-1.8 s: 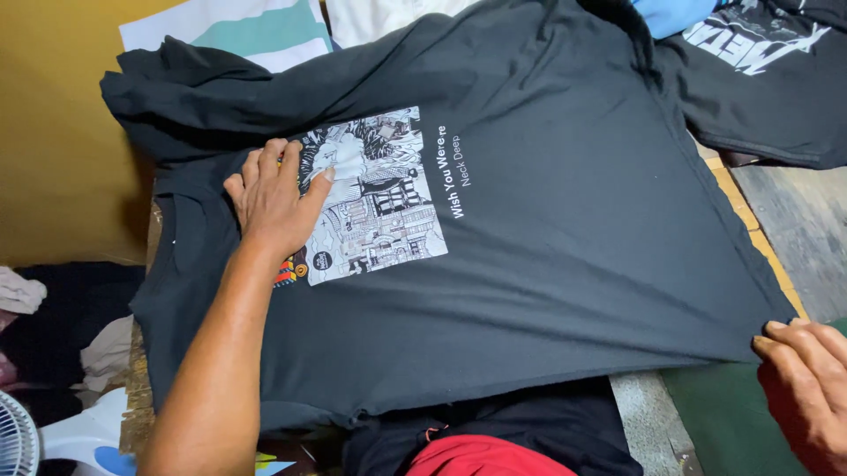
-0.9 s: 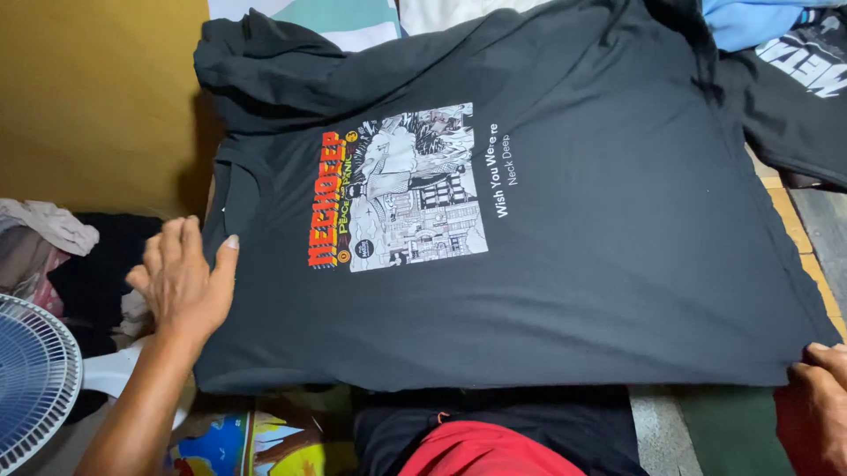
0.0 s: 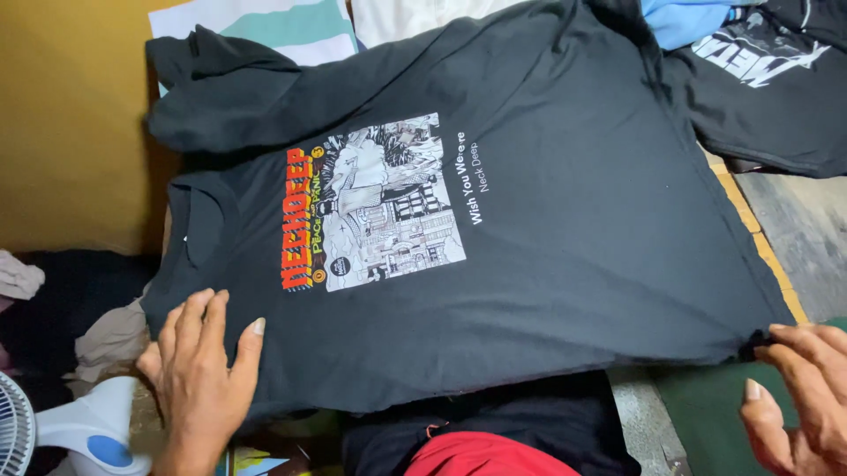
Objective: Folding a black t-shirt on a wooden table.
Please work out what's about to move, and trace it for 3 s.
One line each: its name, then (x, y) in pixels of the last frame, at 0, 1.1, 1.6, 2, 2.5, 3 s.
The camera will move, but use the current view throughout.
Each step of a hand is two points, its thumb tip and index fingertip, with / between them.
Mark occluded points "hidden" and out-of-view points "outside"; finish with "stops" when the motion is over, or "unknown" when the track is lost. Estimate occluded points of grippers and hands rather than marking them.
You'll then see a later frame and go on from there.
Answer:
black graphic t-shirt: (459, 218) (448, 202) (446, 202) (450, 204) stops
left hand: (257, 330)/(222, 296) (466, 348)/(432, 289) (463, 348)/(428, 291) (462, 346)/(428, 289) (448, 367)/(437, 319) (342, 249)/(315, 202)
right hand: (751, 390)/(760, 354) (366, 145)/(366, 110) (447, 127)/(451, 87) (513, 166)/(522, 112) (607, 224)/(629, 163) (685, 297)/(714, 251)

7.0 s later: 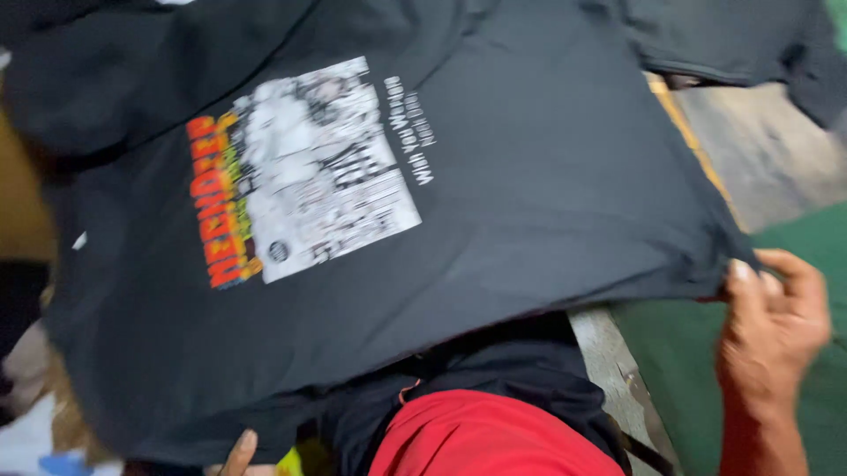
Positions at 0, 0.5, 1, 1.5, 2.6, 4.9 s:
black graphic t-shirt: (406, 172) (404, 157) (423, 150) (363, 148) (365, 141) (387, 166)
right hand: (740, 274)/(760, 256) (725, 246)/(706, 266) unknown

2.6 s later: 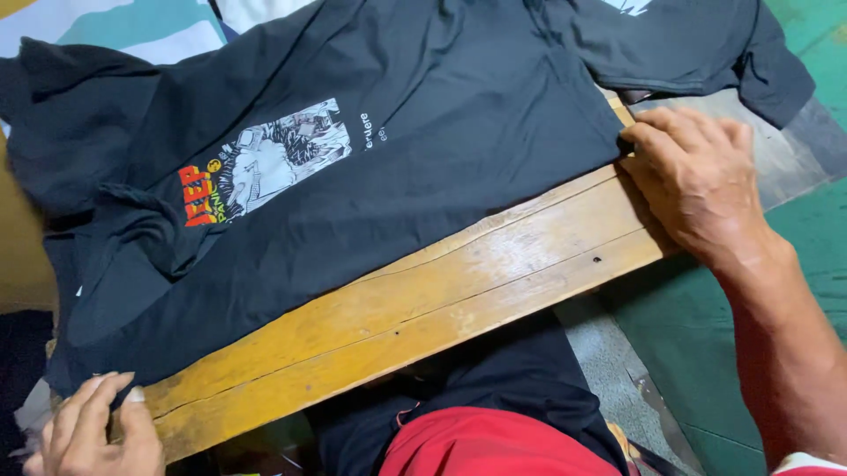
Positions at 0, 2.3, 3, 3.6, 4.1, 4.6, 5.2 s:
black graphic t-shirt: (360, 169) (372, 191) (383, 197) (391, 201) (372, 213) (361, 206) (374, 201)
left hand: (126, 412)/(125, 387) (69, 432)/(65, 432) (52, 325)/(48, 287) (136, 232)/(141, 221) (131, 242)/(115, 227) (195, 307)/(168, 285) (213, 311)/(189, 287)
right hand: (627, 159)/(628, 130) (588, 155)/(576, 178) unknown

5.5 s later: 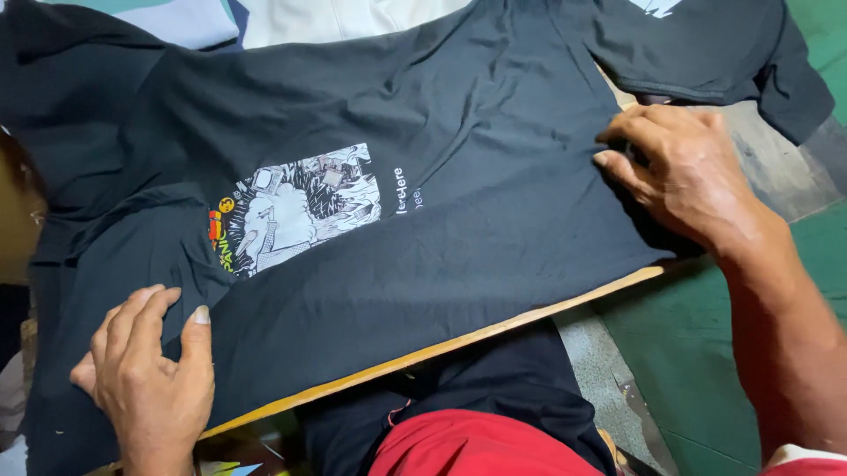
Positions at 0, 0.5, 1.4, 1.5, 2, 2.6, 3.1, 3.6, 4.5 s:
black graphic t-shirt: (380, 214) (380, 214) (375, 217) (374, 216) (368, 216) (355, 225) (369, 216) (369, 218) (384, 216)
left hand: (199, 323)/(174, 298) (202, 321)/(178, 296) (206, 316)/(171, 287) (207, 315)/(169, 289) (177, 318)/(115, 283) (27, 369)/outside (141, 354)/(101, 316) (202, 306)/(142, 270) (317, 287)/(278, 253)
right hand: (604, 162)/(610, 139) (603, 156)/(632, 114) (564, 231)/(569, 159) (562, 230)/(568, 159) (569, 220)/(571, 157) (569, 222)/(571, 159) (578, 215)/(578, 151) (408, 281)/(406, 212) (469, 279)/(475, 210)

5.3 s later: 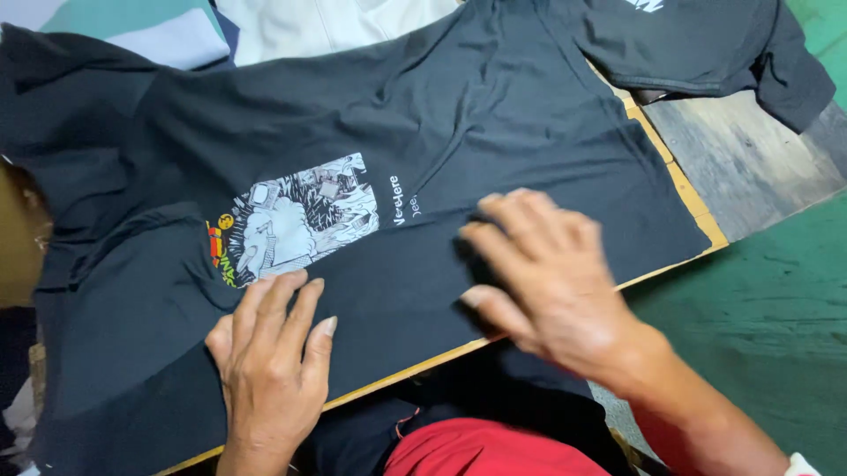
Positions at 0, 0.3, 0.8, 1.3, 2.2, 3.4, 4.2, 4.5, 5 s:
left hand: (331, 325)/(315, 281) (334, 328)/(315, 281) (338, 327)/(317, 281) (332, 326)/(308, 281) (332, 329)/(311, 283) (330, 330)/(310, 286) (31, 154)/(7, 138) (1, 124)/outside outside
right hand: (474, 291)/(475, 224) (496, 256)/(494, 191) (598, 153)/(630, 102) (384, 158)/(376, 100) (496, 111)/(505, 59) unknown

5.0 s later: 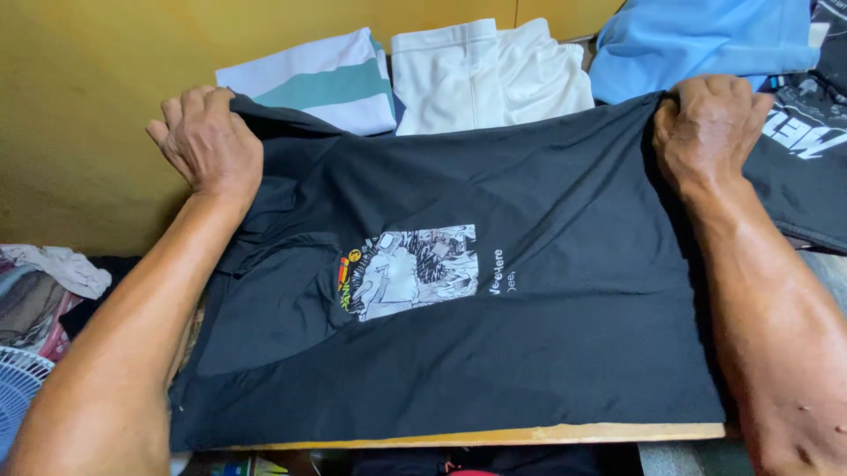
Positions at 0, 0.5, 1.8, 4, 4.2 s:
black graphic t-shirt: (474, 288) (473, 271) (471, 301) (493, 282) (471, 277)
left hand: (226, 113)/(230, 98) (146, 149)/(156, 125) (277, 371)/(275, 360) (196, 274)/(200, 269) (218, 250)/(220, 221)
right hand: (674, 100)/(682, 98) (685, 74)/(693, 73) (734, 201)/(730, 202) (665, 87)/(665, 60) (683, 193)/(683, 167)

